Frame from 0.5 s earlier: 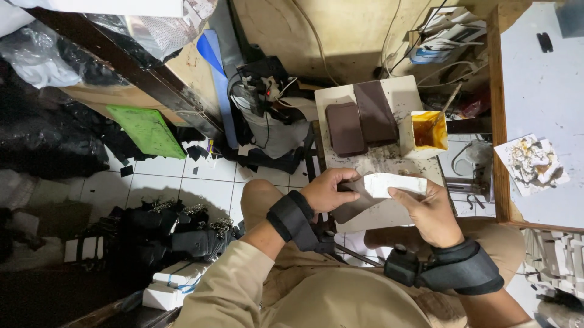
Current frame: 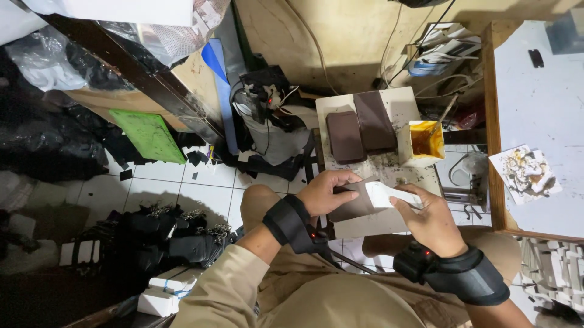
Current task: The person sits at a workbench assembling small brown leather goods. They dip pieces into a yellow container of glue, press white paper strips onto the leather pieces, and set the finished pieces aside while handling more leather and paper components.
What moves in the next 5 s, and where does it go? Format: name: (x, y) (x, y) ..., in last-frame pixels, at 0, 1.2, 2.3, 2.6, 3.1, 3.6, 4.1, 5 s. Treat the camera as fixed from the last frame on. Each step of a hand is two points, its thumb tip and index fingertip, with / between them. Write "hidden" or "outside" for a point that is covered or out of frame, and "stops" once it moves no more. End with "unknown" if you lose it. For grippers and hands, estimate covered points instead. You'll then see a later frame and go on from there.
brown leather piece with slots: (354, 202) (350, 207) (357, 207) (359, 208) (359, 210) (360, 214) (355, 203) (363, 196)
white paper strip: (392, 195) (380, 208) (392, 207) (396, 202) (395, 204) (392, 201) (343, 176) (337, 186)
small glue applicator stick: (401, 181) (401, 181) (401, 181) (401, 181) (401, 181) (401, 181) (413, 165) (431, 141)
left hand: (358, 195)/(360, 177) (358, 195)/(358, 191) (361, 199)/(359, 187) (362, 198)/(364, 185) (356, 200)/(368, 188) (367, 200)/(370, 186) (347, 195)/(339, 183) (334, 195)/(321, 175)
right hand: (395, 200)/(392, 192) (399, 219)/(385, 205) (389, 204)/(381, 198) (384, 205)/(382, 199) (382, 205)/(381, 195) (382, 201)/(382, 195) (401, 199)/(397, 191) (429, 145)/(430, 135)

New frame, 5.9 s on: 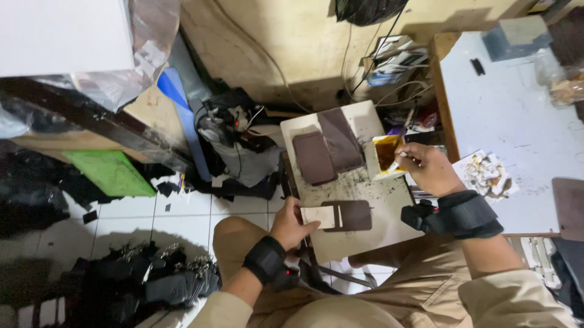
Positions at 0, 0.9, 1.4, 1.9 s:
small glue applicator stick: (396, 163) (337, 199) (336, 202) (335, 215)
left hand: (321, 223)/(301, 207) (327, 230)/(324, 208) (326, 230)/(320, 213) (324, 230)/(321, 203)
right hand: (397, 160)/(394, 154) (343, 200)/(338, 192) (342, 206)/(337, 199) (338, 216)/(336, 211)

